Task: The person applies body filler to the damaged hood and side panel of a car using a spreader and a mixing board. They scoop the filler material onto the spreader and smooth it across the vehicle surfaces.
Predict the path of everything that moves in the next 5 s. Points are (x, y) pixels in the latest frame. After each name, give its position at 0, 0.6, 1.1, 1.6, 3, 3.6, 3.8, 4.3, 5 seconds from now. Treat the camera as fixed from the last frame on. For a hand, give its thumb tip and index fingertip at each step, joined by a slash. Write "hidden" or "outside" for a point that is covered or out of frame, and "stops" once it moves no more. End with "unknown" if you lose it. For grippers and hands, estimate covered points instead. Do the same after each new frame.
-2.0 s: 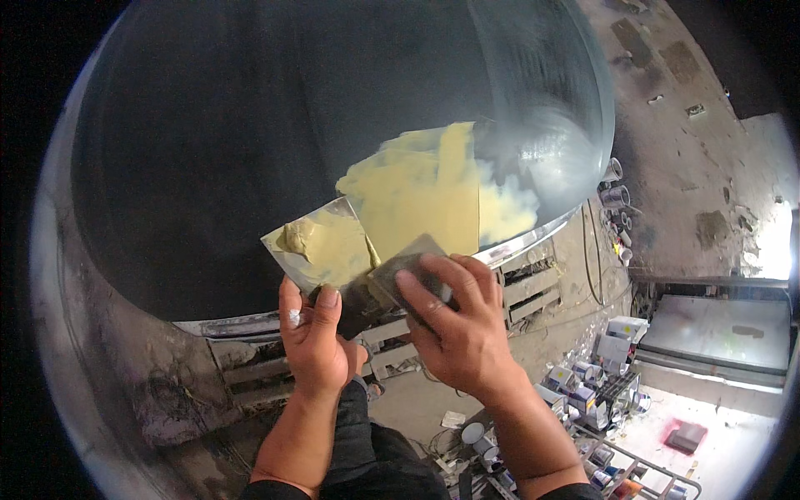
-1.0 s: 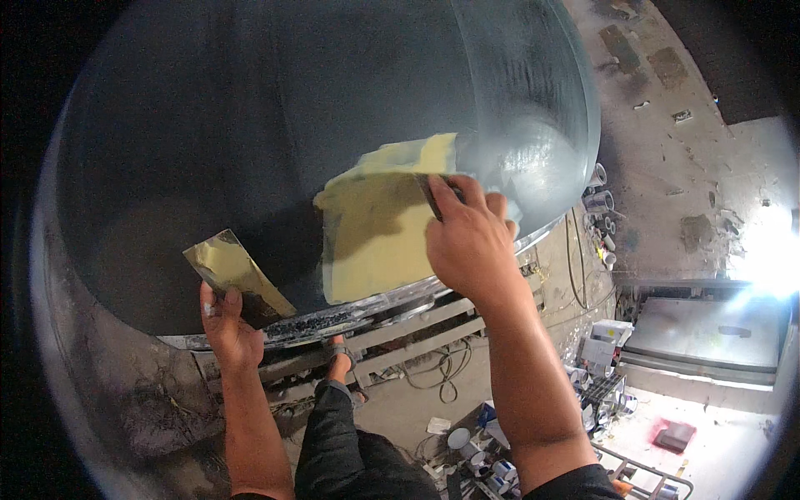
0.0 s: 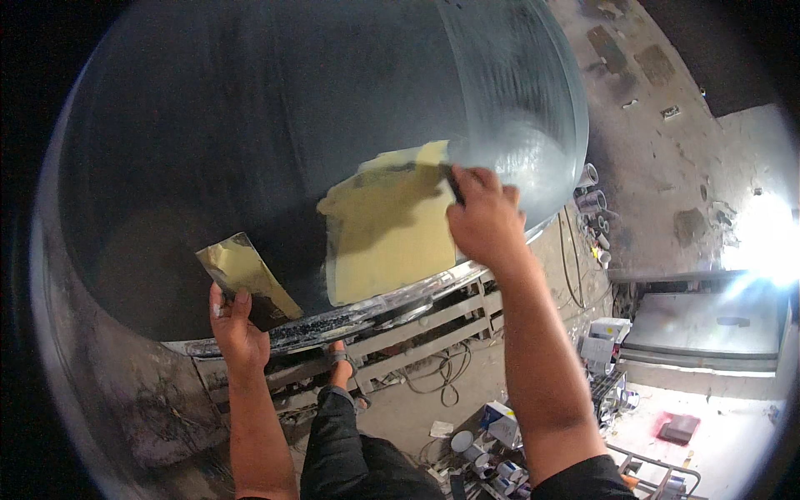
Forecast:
metal mixing board with yellow filler: (248, 280) (249, 280) (246, 286) (239, 299) (466, 309) (409, 299) (388, 323) (397, 342) (402, 331)
small dark filler spreader: (455, 184) (387, 233) (450, 153) (469, 196) (533, 318) (540, 252) (525, 168) (502, 146) (496, 168)
left hand: (241, 292)/(227, 265) (243, 293)/(232, 265) (238, 296)/(223, 274) (231, 305)/(216, 284) (464, 322)/(444, 292) (408, 322)/(390, 293) (385, 338)/(364, 307) (389, 353)/(374, 329) (397, 344)/(382, 318)
right hand: (463, 211)/(459, 173) (384, 264)/(386, 222) (459, 172)/(456, 148) (476, 228)/(467, 188) (530, 351)/(529, 316) (542, 277)/(537, 241) (542, 192)/(529, 158) (523, 165)/(504, 132) (518, 193)/(500, 160)

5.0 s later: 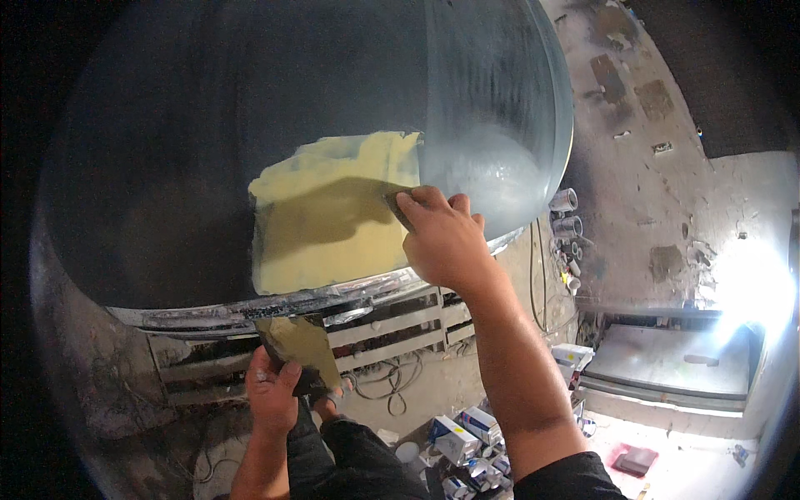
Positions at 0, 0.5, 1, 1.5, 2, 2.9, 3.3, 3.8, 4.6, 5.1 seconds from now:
metal mixing board with yellow filler: (299, 351) (308, 354) (315, 343) (308, 331) (294, 344) (296, 331) (313, 316) (282, 327) (281, 325) (289, 325)
small dark filler spreader: (401, 207) (413, 260) (418, 297) (376, 332) (409, 139) (402, 317) (369, 341) (402, 167) (384, 182) (432, 152)
left hand: (292, 362)/(284, 338) (300, 366)/(294, 339) (305, 354)/(298, 326) (302, 342)/(290, 305) (285, 352)/(276, 321) (290, 347)/(283, 317) (308, 338)/(296, 305) (273, 341)/(264, 314) (273, 340)/(266, 314) (280, 339)/(272, 311)
right hand: (421, 235)/(408, 200) (418, 292)/(411, 252) (418, 325)/(415, 291) (388, 365)/(371, 333) (416, 164)/(417, 134) (395, 344)/(402, 308) (380, 379)/(368, 342) (410, 198)/(411, 159) (391, 206)/(391, 176) (442, 173)/(435, 145)

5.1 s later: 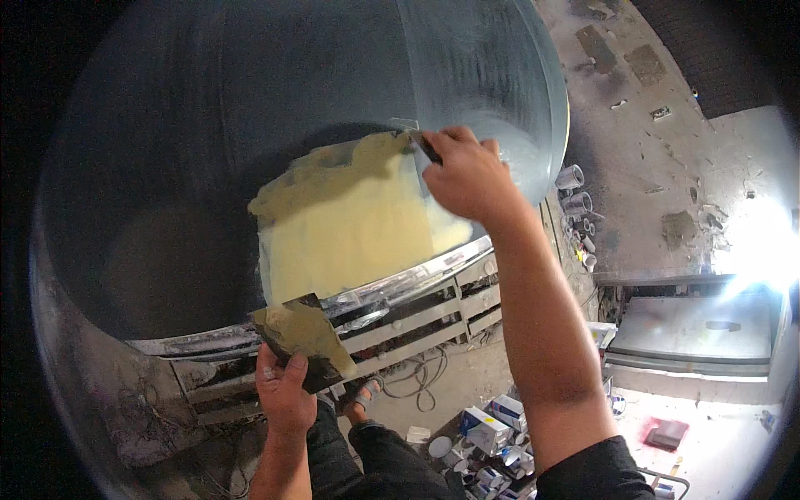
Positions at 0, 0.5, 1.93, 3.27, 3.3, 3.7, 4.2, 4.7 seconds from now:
metal mixing board with yellow filler: (305, 341) (301, 338) (314, 355) (409, 375) (413, 376) (467, 386) (427, 364) (385, 379)
small dark filler spreader: (428, 147) (398, 222) (396, 297) (455, 376) (457, 380) (528, 389) (524, 331) (423, 174)
left hand: (297, 357)/(286, 329) (294, 354)/(283, 324) (311, 371)/(291, 334) (406, 394)/(402, 374) (410, 394)/(408, 376) (466, 412)/(465, 383) (425, 392)/(422, 364) (389, 396)/(387, 372)
right hand: (440, 168)/(430, 140) (420, 246)/(403, 213) (389, 327)/(398, 289) (454, 412)/(458, 384) (456, 416)/(457, 390) (515, 423)/(533, 399) (519, 354)/(524, 322) (437, 193)/(430, 168)

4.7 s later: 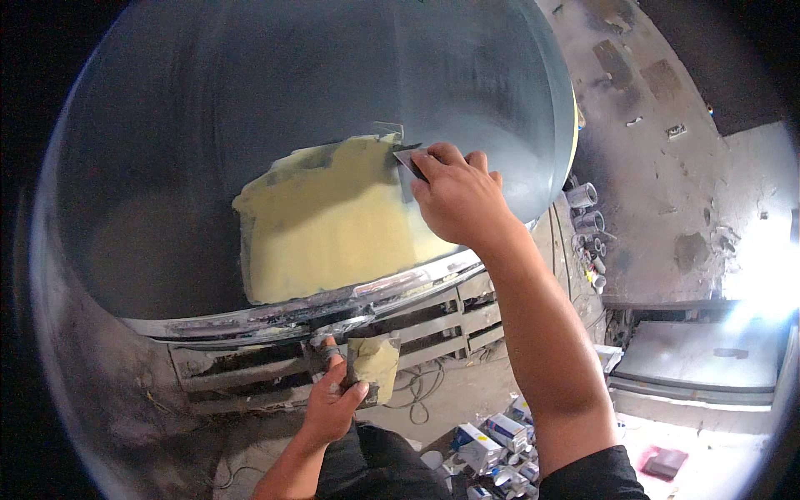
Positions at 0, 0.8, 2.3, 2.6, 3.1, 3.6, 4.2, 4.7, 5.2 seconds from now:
metal mixing board with yellow filler: (360, 369) (367, 363) (357, 347) (360, 333) (329, 334) (333, 337) (332, 340) (344, 332) (255, 345)
small dark filler spreader: (412, 162) (400, 183) (445, 274) (412, 365) (417, 146) (393, 196) (411, 270) (401, 363) (354, 322)
left hand: (361, 386)/(363, 362) (370, 381)/(373, 354) (355, 365)/(355, 342) (364, 351)/(356, 325) (332, 346)/(325, 330) (326, 347)/(319, 322) (327, 353)/(314, 324) (344, 346)/(332, 317) (238, 346)/(221, 325)
right hand: (424, 182)/(421, 157) (417, 203)/(410, 178) (447, 301)/(438, 272) (418, 406)/(405, 363) (427, 170)/(429, 140) (403, 223)/(397, 192) (412, 300)/(407, 266) (409, 403)/(394, 360) (361, 356)/(355, 317)

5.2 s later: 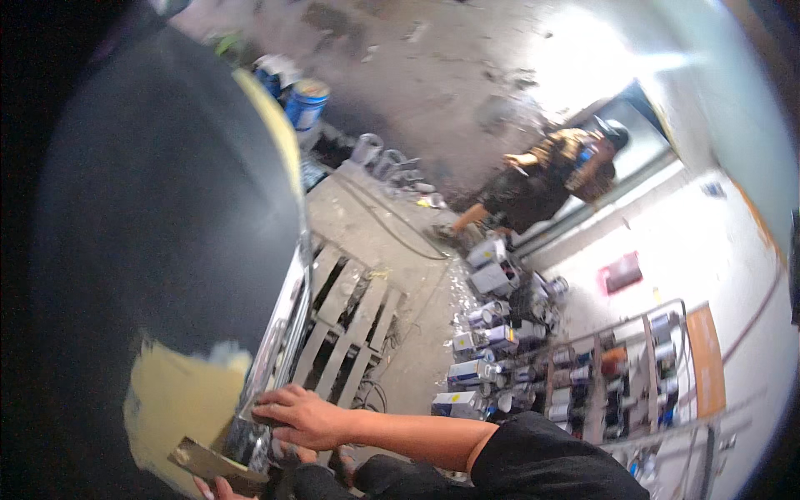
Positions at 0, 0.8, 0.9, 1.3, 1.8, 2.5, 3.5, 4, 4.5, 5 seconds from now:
metal mixing board with yellow filler: (219, 467) (270, 229) (236, 278) (214, 317) (275, 322) (295, 333) (306, 325) (327, 317) (320, 321) (323, 291)
small dark filler spreader: (260, 412) (343, 177) (327, 178) (274, 163) (267, 167) (270, 161) (286, 189) (268, 187) (338, 215) (359, 260)
left hand: (208, 478)/(191, 467) (277, 233)/(239, 223) (244, 289)/(202, 272) (225, 333)/(193, 320) (289, 331)/(255, 335) (308, 342)/(275, 353) (324, 335)/(288, 343) (344, 323)/(306, 333) (334, 330)/(298, 334) (340, 303)/(308, 298)
right hand: (283, 435)/(259, 408) (358, 193)/(342, 171) (347, 197)/(326, 171) (295, 177)/(269, 172) (291, 172)/(265, 177) (291, 166)/(265, 169) (313, 194)/(285, 196) (295, 198)/(269, 190) (361, 228)/(333, 220) (391, 268)/(362, 259)

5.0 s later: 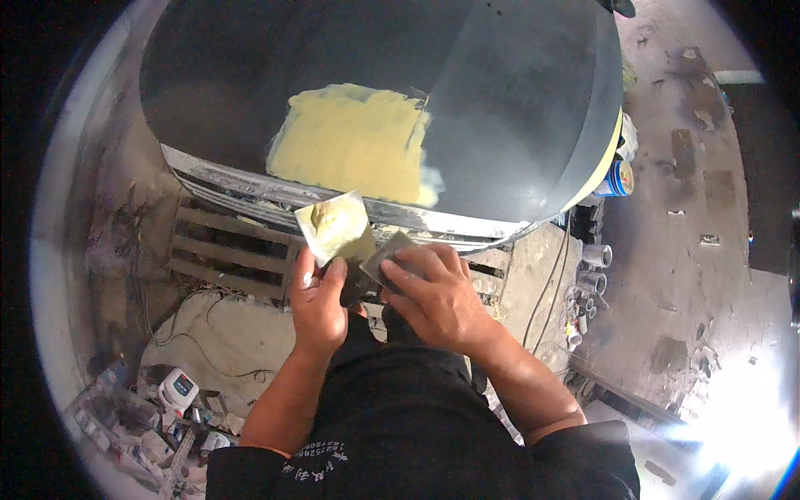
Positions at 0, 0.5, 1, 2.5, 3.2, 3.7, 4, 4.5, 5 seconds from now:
metal mixing board with yellow filler: (342, 242) (310, 286) (313, 296) (305, 288) (300, 287) (309, 284) (312, 284) (312, 290) (365, 268)
small dark filler spreader: (392, 261) (438, 149) (431, 153) (428, 179) (443, 209) (436, 208) (450, 218) (442, 202) (405, 288)
left hand: (338, 264)/(330, 232) (306, 295)/(296, 274) (312, 306)/(299, 285) (304, 300)/(290, 276) (298, 298)/(286, 275) (308, 296)/(295, 273) (310, 296)/(297, 272) (312, 301)/(298, 280) (363, 279)/(355, 254)
right hand: (405, 298)/(394, 263) (444, 172)/(438, 145) (444, 176)/(431, 152) (430, 203)/(427, 177) (439, 233)/(435, 205) (439, 235)/(428, 208) (453, 241)/(443, 216) (447, 229)/(438, 203) (421, 319)/(403, 285)

